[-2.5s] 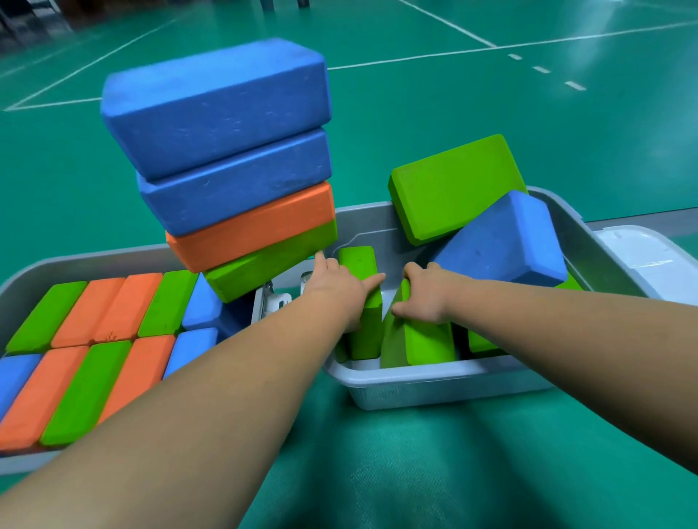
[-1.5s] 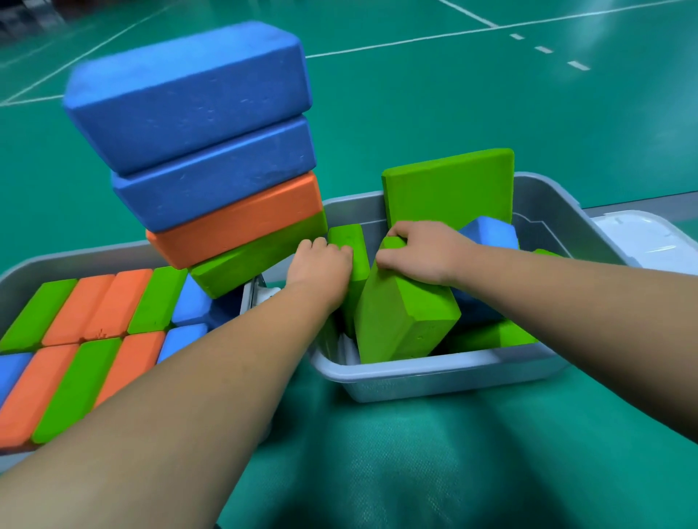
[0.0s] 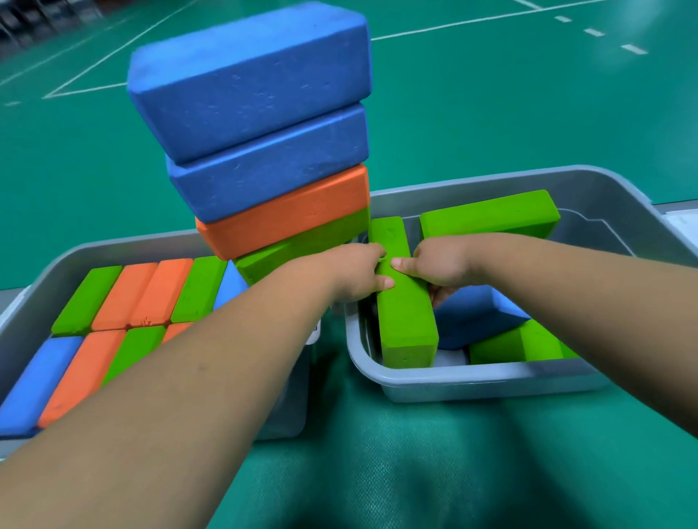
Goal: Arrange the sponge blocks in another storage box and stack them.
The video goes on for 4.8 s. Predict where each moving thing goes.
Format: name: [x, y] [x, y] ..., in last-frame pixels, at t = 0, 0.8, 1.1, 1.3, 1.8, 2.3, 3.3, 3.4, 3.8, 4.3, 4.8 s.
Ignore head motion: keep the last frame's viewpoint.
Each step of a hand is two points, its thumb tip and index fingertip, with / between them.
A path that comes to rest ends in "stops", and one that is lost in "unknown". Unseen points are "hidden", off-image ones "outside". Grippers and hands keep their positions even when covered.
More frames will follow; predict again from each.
green sponge block: [406, 313] [407, 318] [404, 324] [411, 324] [412, 327] [409, 325] [416, 342] stops
blue sponge block: [478, 314] [478, 314] [478, 314] [478, 314] [478, 314] [478, 314] [474, 308] [469, 311] [455, 317] [463, 321] [463, 321]
left hand: [391, 281]/[379, 261] [402, 325]/[385, 257] [401, 337]/[384, 266] [407, 337]/[389, 265] [403, 342]/[391, 270] [397, 342]/[393, 270] [414, 332]/[403, 277] [415, 331]/[402, 274] [415, 330]/[401, 283] [452, 334]/[447, 287] [444, 342]/[443, 288]
right hand: [389, 259]/[410, 289] [411, 274]/[399, 261] [401, 288]/[388, 266] [411, 287]/[399, 260] [421, 301]/[408, 275] [437, 295]/[419, 272] [460, 294]/[485, 255] [448, 312]/[468, 270] [473, 292]/[446, 270] [471, 257]/[446, 216] [474, 246]/[451, 205]

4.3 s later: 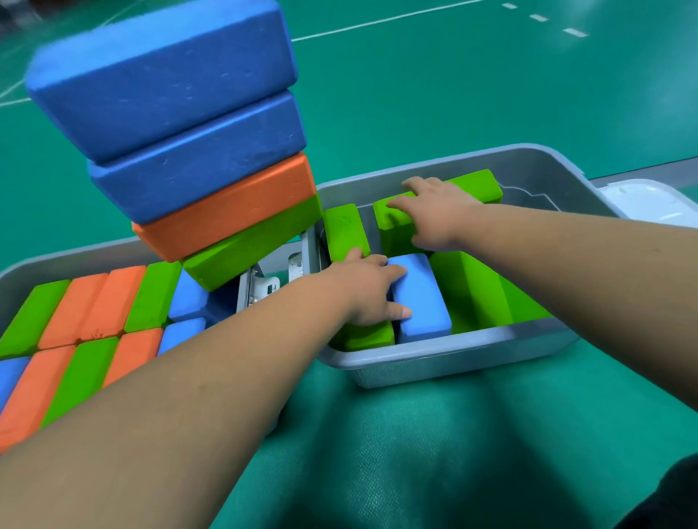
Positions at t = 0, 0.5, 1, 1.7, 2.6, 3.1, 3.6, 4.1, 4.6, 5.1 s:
green sponge block: [436, 207] [443, 206] [401, 168] [394, 207] [379, 223] [391, 226] stops
green sponge block: [471, 290] [471, 290] [471, 290] [471, 290] [471, 290] [452, 287] [460, 286] [454, 265] [454, 289] [461, 297]
green sponge block: [526, 302] [526, 302] [526, 302] [526, 302] [526, 302] [526, 302] [526, 302] [526, 302] [526, 302] [561, 283]
left hand: [404, 314]/[400, 269] [398, 322]/[396, 270] [397, 327]/[395, 275] [394, 322]/[383, 273] [400, 316]/[380, 247] [431, 317]/[424, 246] [426, 319]/[418, 245] [431, 318]/[419, 245] [429, 318]/[414, 252] [474, 296]/[463, 265]
right hand: [420, 238]/[394, 201] [424, 228]/[400, 190] [400, 181]/[419, 134] [391, 215]/[428, 192] [403, 256]/[389, 241] [437, 262]/[433, 238] [430, 242]/[457, 218] [438, 257]/[455, 201] [479, 278]/[454, 261] [547, 233]/[555, 234]

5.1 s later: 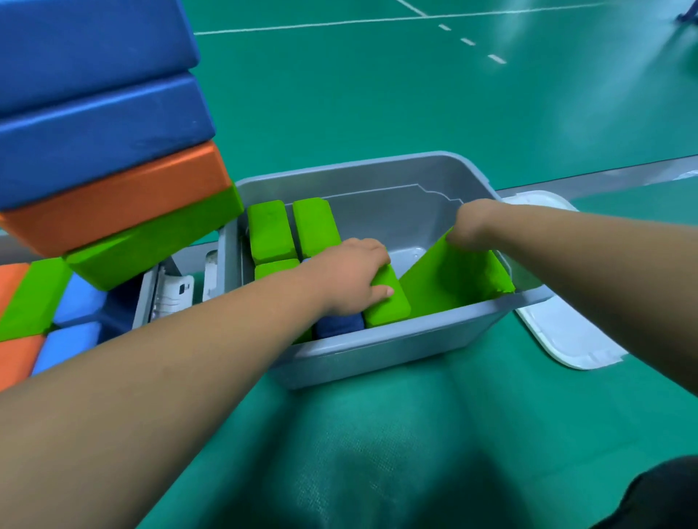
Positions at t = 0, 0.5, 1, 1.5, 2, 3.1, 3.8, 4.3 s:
green sponge block: [455, 276] [453, 273] [426, 263] [383, 163] [346, 216] [352, 216] stops
blue sponge block: [93, 49] [93, 49] [93, 49] [93, 49] [93, 49] [59, 32] [65, 18] [316, 4]
left hand: [389, 291]/[381, 262] [398, 296]/[392, 263] [388, 304]/[364, 252] [375, 309]/[367, 250] [355, 295]/[360, 253] [78, 37]/outside [15, 61]/outside [300, 80]/outside
right hand: [454, 232]/[462, 233] [455, 244]/[461, 233] [406, 244]/[418, 215] [385, 124]/[409, 99] [381, 238]/[369, 202] outside outside outside

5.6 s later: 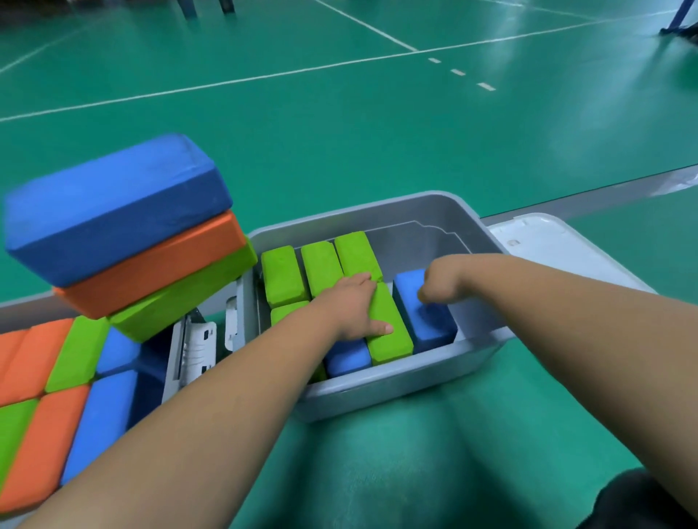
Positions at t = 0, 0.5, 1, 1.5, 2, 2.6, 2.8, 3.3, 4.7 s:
blue sponge block: [118, 209] [109, 205] [134, 192] [245, 144] [417, 163] [405, 199] [403, 199] [391, 232] [391, 242]
orange sponge block: [153, 267] [153, 267] [153, 267] [153, 267] [153, 267] [153, 267] [153, 267] [153, 267] [129, 233]
left hand: [389, 326]/[372, 277] [235, 203]/[241, 178] [134, 244]/[124, 171] [250, 200]/[243, 126] [375, 277]/[365, 225] [385, 315]/[368, 270] [383, 316]/[367, 272] [384, 315]/[370, 272] [167, 289]/[137, 217]
right hand: [426, 295]/[434, 293] [312, 201]/[319, 217] [206, 187]/[216, 177] [296, 101]/[326, 104] [439, 143]/[466, 140] [414, 184]/[442, 165] [407, 179]/[437, 168] [396, 239]/[408, 235] [216, 209]/[233, 211]

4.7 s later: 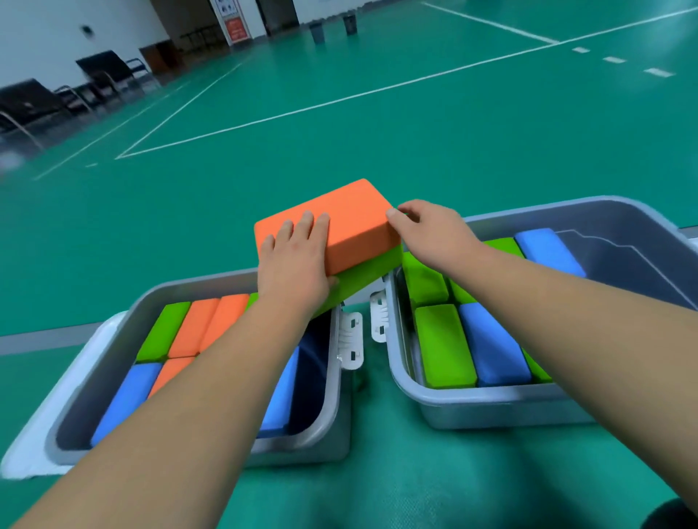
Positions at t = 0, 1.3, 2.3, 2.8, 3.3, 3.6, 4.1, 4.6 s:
orange sponge block: [329, 227] [663, 191] [656, 318] stops
green sponge block: [360, 277] [360, 277] [360, 277] [342, 253] [336, 257] [404, 237] [629, 175] [629, 221]
left hand: [336, 279]/[322, 215] [543, 329]/[540, 284] [522, 313]/[511, 287] [370, 287]/[354, 248] [323, 305]/[321, 247] [383, 292]/[385, 230] [487, 317]/[498, 291] [541, 313]/[532, 287]
right hand: [389, 210]/[396, 213] [678, 167]/outside [608, 266]/[634, 277] [459, 238]/[466, 255] [389, 250]/[403, 258] [450, 204]/[466, 218] [659, 152]/outside [617, 221]/[655, 183]

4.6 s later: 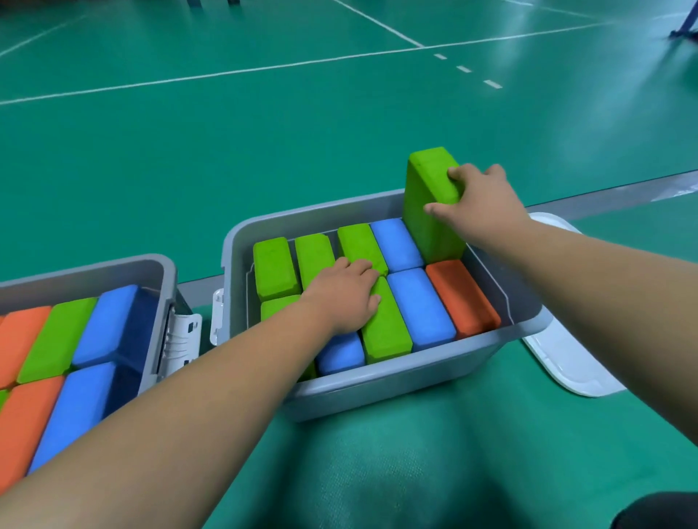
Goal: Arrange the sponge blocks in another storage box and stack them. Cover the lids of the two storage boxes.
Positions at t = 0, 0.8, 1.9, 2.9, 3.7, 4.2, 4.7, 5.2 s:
green sponge block: [434, 204] [423, 233] [431, 234] [431, 234] hidden hidden hidden hidden
white plastic box lid: [573, 316] [573, 316] [622, 293] hidden outside outside outside [248, 273]
left hand: [377, 294]/[373, 269] [386, 292]/[372, 274] [567, 290]/[556, 308] [349, 108]/[300, 26] outside outside outside [255, 238]/[242, 208]
right hand: [426, 205]/[455, 171] [450, 256]/[441, 239] [584, 387]/[573, 380] [532, 102]/[537, 85] [224, 67]/[213, 30] [149, 44]/outside [210, 9]/outside [299, 275]/[308, 226]

